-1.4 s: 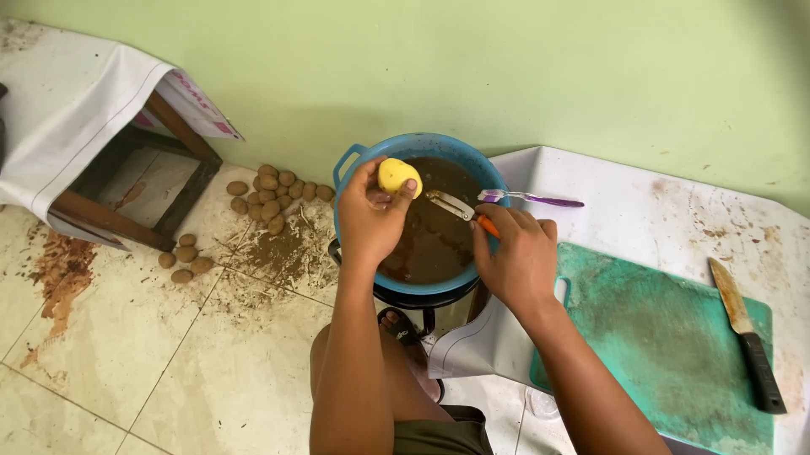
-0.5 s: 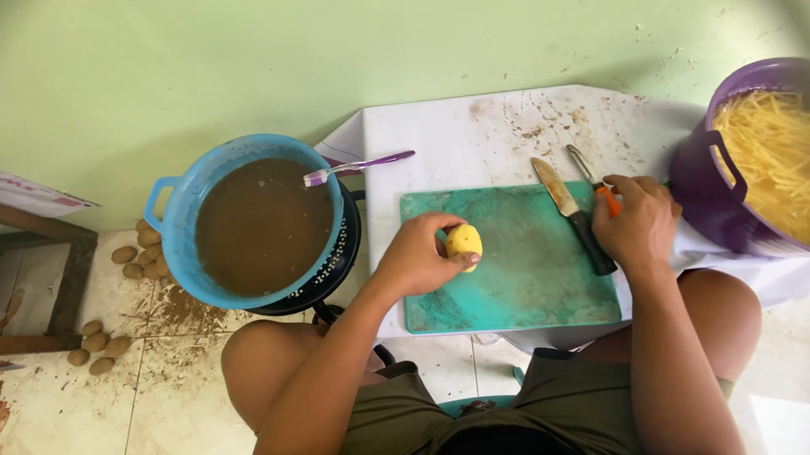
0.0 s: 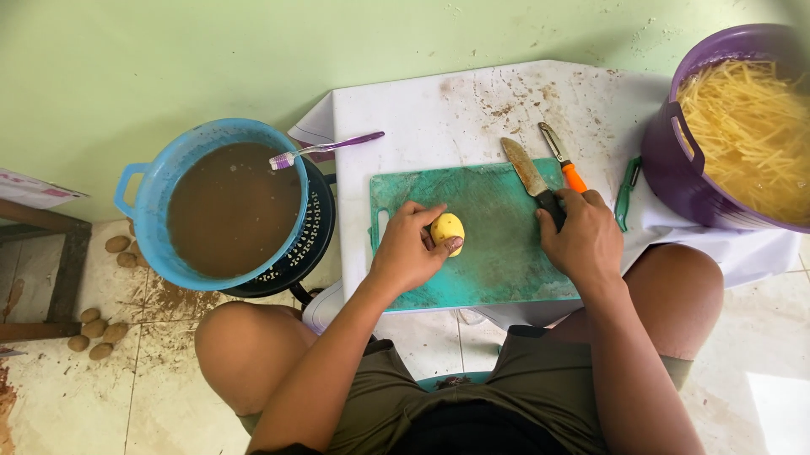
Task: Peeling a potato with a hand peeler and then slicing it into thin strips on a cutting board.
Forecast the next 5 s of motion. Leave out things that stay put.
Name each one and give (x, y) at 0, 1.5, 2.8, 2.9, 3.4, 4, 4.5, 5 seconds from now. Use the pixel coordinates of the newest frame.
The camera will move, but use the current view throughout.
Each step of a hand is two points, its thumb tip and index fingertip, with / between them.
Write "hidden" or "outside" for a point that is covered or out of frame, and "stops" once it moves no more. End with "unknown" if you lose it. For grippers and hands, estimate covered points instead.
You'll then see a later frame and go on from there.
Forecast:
black-handled knife: (540, 192) (487, 282) (516, 307) (517, 307) (516, 303) (528, 295) (501, 292) (498, 293)
peeled potato: (447, 233) (470, 243) (499, 264) (496, 266) (497, 258) (477, 252) stops
left hand: (456, 244)/(441, 208) (469, 239)/(457, 233) (498, 266)/(485, 257) (498, 266)/(484, 254) (497, 273)/(493, 240) (495, 258)/(470, 227) (465, 259)/(468, 248) (468, 257)/(468, 248)
right hand: (542, 214)/(558, 199) (484, 301)/(493, 310) (511, 323)/(523, 342) (512, 325)/(523, 344) (519, 312)/(504, 334) (525, 313)/(523, 312) (501, 314)/(506, 311) (499, 315)/(512, 326)

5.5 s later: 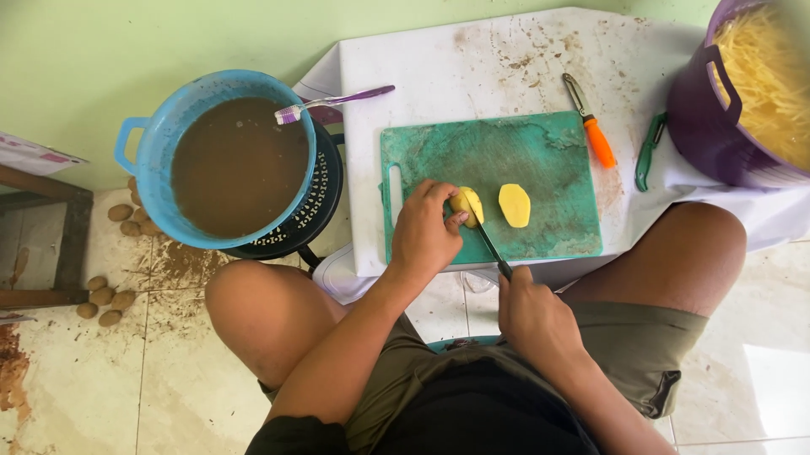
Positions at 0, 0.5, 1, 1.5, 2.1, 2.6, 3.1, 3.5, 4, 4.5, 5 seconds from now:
black-handled knife: (499, 259) (540, 278) (552, 290) (526, 286) (539, 237) (514, 240) (503, 241) (498, 241) (495, 242) (509, 267) (511, 254)
peeled potato: (464, 206) (472, 197) (496, 183) (520, 170) stops
peeled potato half: (514, 205) (514, 205) (534, 205) (469, 149) (477, 205) stops
left hand: (462, 214)/(454, 195) (467, 203)/(481, 176) (489, 210)/(535, 200) (459, 159)/(451, 149) (476, 206)/(467, 202) (466, 213)/(463, 204) (472, 213)/(471, 209) (468, 216)/(472, 209) (470, 214)/(469, 208) (472, 217)/(473, 205) (475, 211)/(472, 210)
right hand: (503, 282)/(519, 297) (543, 301)/(560, 318) (556, 316)/(576, 336) (530, 309)/(548, 325) (544, 252)/(549, 275) (519, 262)/(525, 275) (507, 264)/(514, 270) (502, 266)/(510, 271) (497, 264)/(511, 276) (507, 289)/(524, 305) (514, 279)/(524, 287)

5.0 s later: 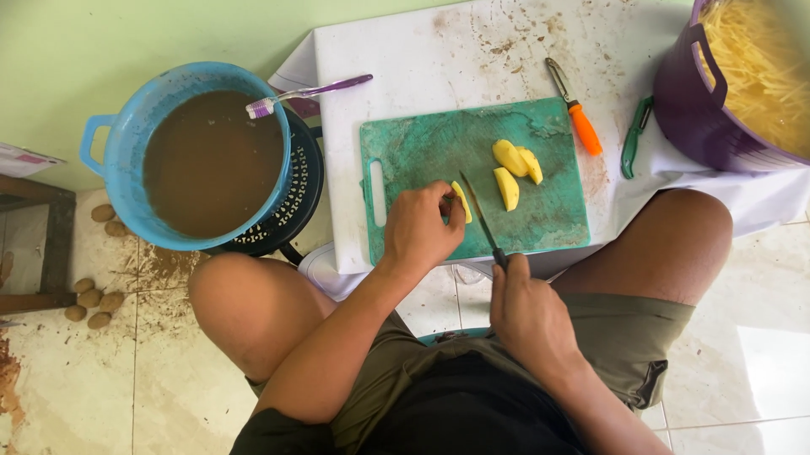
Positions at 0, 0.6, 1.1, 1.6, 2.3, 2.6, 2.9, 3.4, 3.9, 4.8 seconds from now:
black-handled knife: (495, 248) (484, 249) (480, 245) (502, 258) (488, 256) (487, 253) (480, 246) (498, 268) (495, 250) (488, 247)
right hand: (498, 273)/(509, 280) (484, 275)/(500, 279) (482, 267)/(497, 275) (502, 285)/(519, 296) (486, 283)/(505, 294) (485, 278)/(503, 288) (479, 269)/(495, 277) (498, 294)/(515, 305) (496, 275)/(513, 285) (490, 271)/(501, 282)

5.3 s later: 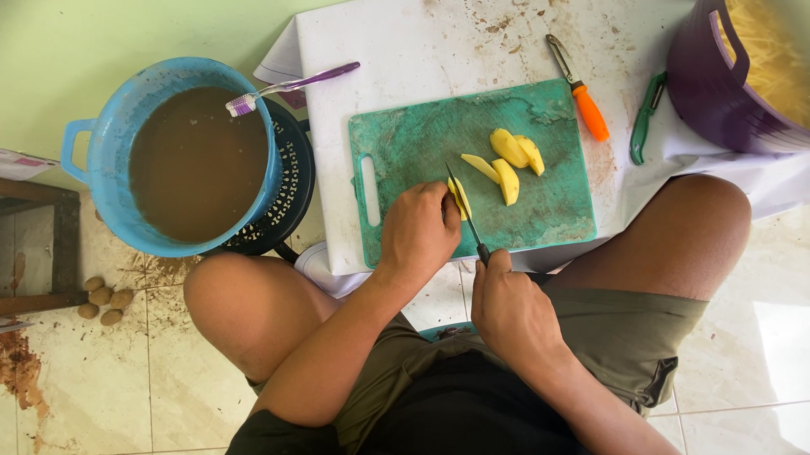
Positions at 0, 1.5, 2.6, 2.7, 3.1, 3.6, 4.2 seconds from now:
black-handled knife: (480, 244) (503, 258) (485, 244) (491, 251) (532, 269) (504, 213) (569, 198)
peeled potato half: (457, 198) (456, 199) (456, 198) (457, 198) (460, 201) (457, 176) hidden
left hand: (445, 199)/(446, 206) (444, 198)/(442, 214) (445, 199)/(443, 206) (445, 198)/(446, 206) (449, 197)/(448, 202) (471, 194)/(463, 204) (462, 177)/(471, 159)
right hand: (479, 270)/(494, 281) (504, 286)/(522, 297) (486, 267)/(503, 278) (494, 276)/(511, 289) (538, 293)/(553, 305) (517, 238)/(525, 208) (571, 225)/(579, 201)

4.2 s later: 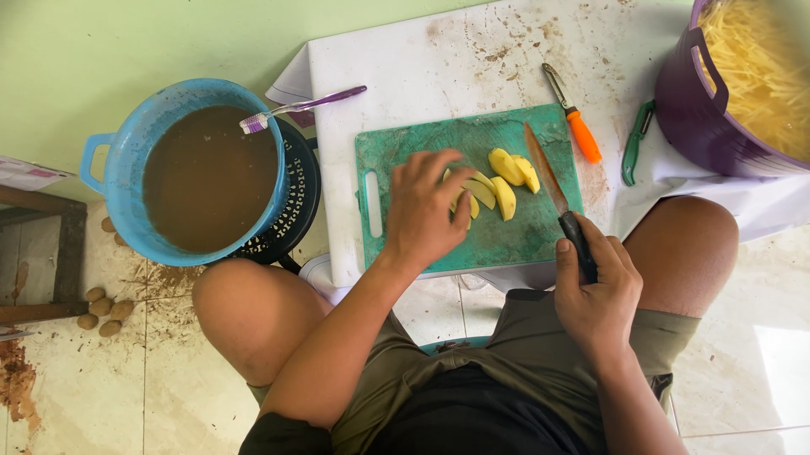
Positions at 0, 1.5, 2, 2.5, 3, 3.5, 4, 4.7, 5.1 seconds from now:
black-handled knife: (564, 214) (477, 264) (493, 242) (471, 244) (470, 249) (469, 246) (469, 254) stops
peeled potato wedge: (504, 197) (403, 184) (445, 213) stops
left hand: (463, 192)/(472, 175) (415, 191)/(399, 181) (436, 206)/(433, 208) (443, 208)/(439, 211) (443, 208)/(438, 219) stops
right hand: (566, 239)/(574, 217) (492, 287)/(482, 258) (503, 272)/(499, 237) (480, 276)/(474, 241) (478, 287)/(477, 246) (476, 288)/(475, 245) (477, 298)/(477, 256) stops

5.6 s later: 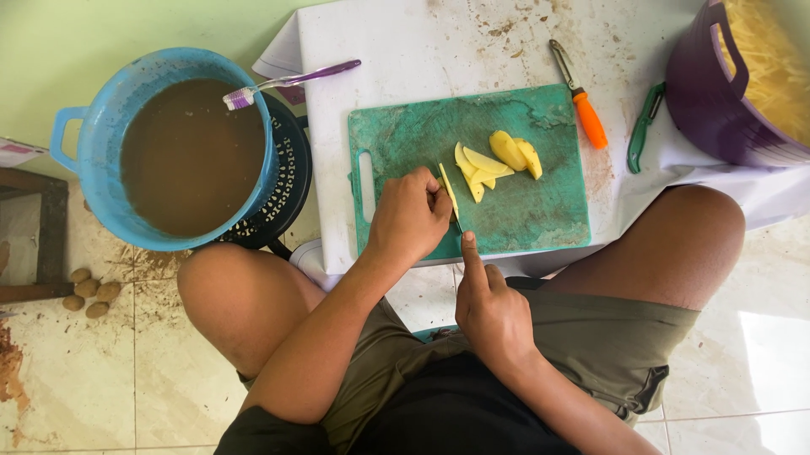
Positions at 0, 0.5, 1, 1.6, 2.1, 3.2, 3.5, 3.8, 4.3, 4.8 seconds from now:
black-handled knife: (463, 238) (488, 249) (467, 245) (464, 238) (482, 243) (462, 240) (458, 235) (473, 246) (469, 245) (465, 241)
right hand: (474, 278)/(466, 236) (495, 287)/(499, 248) (474, 286)/(474, 244) (471, 276)/(465, 235) (487, 283)/(491, 244) (471, 284)/(468, 240) (468, 274)/(461, 229) (480, 288)/(480, 244) (475, 289)/(477, 244) (476, 287)/(473, 242)

